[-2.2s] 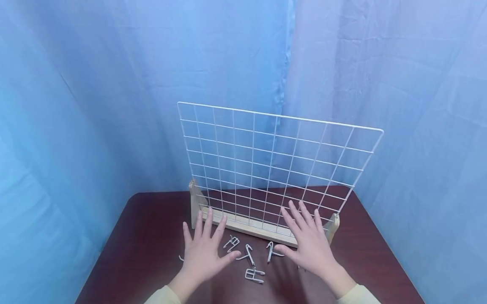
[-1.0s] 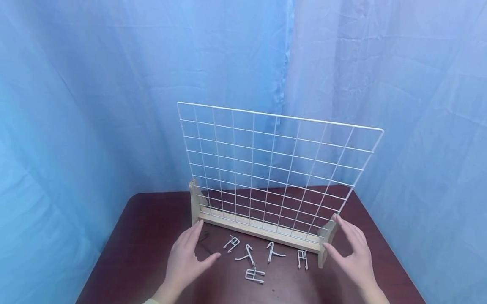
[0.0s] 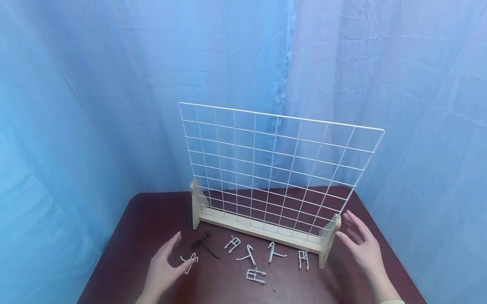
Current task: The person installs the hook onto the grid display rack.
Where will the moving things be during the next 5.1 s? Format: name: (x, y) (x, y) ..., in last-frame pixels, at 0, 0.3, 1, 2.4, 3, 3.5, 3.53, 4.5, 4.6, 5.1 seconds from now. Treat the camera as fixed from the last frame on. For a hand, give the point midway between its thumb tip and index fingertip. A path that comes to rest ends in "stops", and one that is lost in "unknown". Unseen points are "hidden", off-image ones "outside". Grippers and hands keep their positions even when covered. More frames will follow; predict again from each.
white metal hook: (189, 262) (189, 262) (189, 262) (189, 262) (190, 262) (191, 261) (191, 261) (194, 259) (194, 259) (196, 252)
left hand: (192, 244) (192, 250) (190, 258) (190, 255) (191, 259) (190, 259) (190, 259) (192, 252) (192, 251) (192, 246)

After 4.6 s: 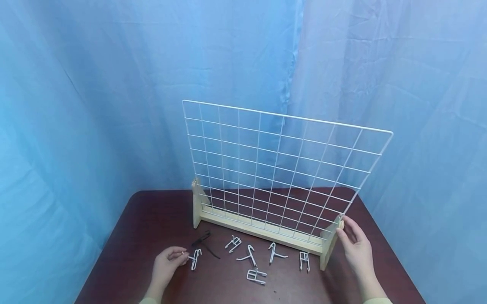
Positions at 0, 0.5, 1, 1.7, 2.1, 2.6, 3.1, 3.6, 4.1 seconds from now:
white metal hook: (195, 258) (197, 251) (198, 243) (205, 233) (206, 226) (210, 210) (210, 199) (211, 187) (211, 177)
left hand: (193, 250) (193, 245) (193, 238) (199, 229) (202, 222) (205, 208) (206, 199) (207, 186) (207, 178)

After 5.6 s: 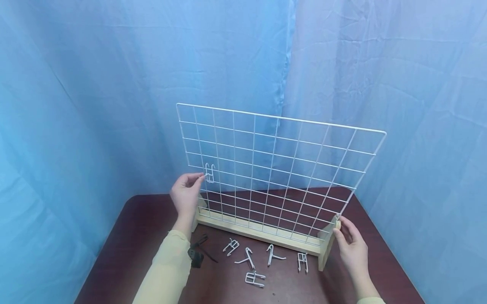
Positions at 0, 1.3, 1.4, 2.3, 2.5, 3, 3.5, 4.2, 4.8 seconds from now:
left hand: (207, 174) (211, 181) (211, 181) (208, 193) (209, 198) (216, 207) (224, 216) (230, 224) (233, 232)

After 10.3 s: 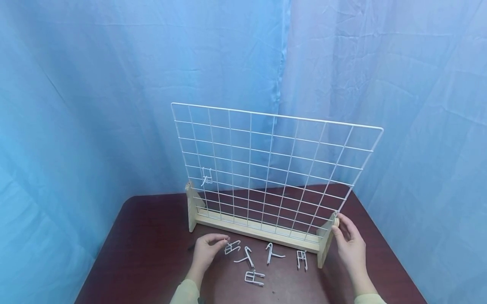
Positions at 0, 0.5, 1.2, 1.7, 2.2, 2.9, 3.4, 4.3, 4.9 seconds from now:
white metal hook: (231, 247) (232, 241) (232, 233) (231, 222) (229, 213) (226, 201) (225, 193) (221, 181) (223, 178)
left hand: (232, 237) (231, 233) (230, 224) (227, 216) (226, 209) (223, 199) (222, 193) (220, 182) (221, 180)

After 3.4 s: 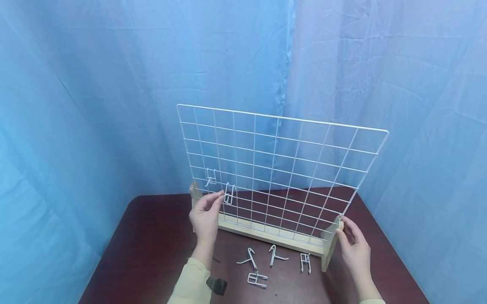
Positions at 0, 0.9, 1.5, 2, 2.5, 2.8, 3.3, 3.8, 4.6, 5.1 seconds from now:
white metal hook: (228, 193) (225, 182) stops
left hand: (226, 194) (224, 183) (225, 181) (227, 183) (228, 184) (229, 186) (228, 190) (232, 202) (244, 223) (254, 239)

